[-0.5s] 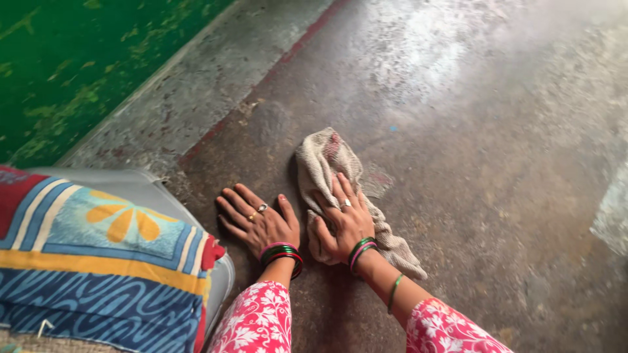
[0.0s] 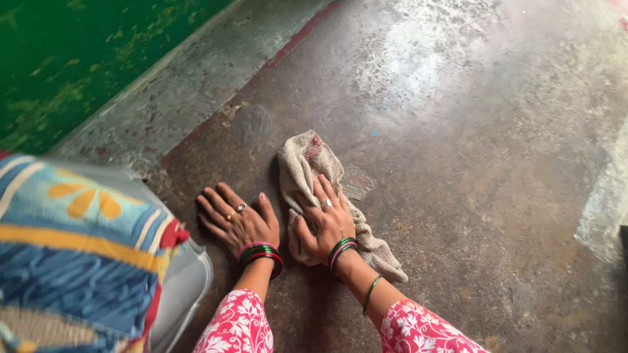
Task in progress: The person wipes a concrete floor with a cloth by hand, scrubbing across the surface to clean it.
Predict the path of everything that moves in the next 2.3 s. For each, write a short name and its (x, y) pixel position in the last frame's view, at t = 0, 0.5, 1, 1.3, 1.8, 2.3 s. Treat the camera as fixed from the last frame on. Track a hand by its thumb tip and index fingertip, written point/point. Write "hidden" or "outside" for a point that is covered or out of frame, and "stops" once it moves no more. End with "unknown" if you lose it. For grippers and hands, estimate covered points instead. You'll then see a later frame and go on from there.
beige cleaning cloth: (322, 200) (324, 204) (439, 223) (436, 220) (436, 215) (501, 242)
left hand: (263, 195)/(220, 183) (289, 204)/(275, 183) (303, 207)/(278, 188) (335, 212)/(318, 185) (386, 212)/(368, 185) (388, 214)/(370, 186)
right hand: (301, 221)/(304, 208) (304, 216)/(304, 201) (423, 220)/(428, 204) (426, 215)/(434, 198) (424, 216)/(431, 197) (490, 224)/(505, 217)

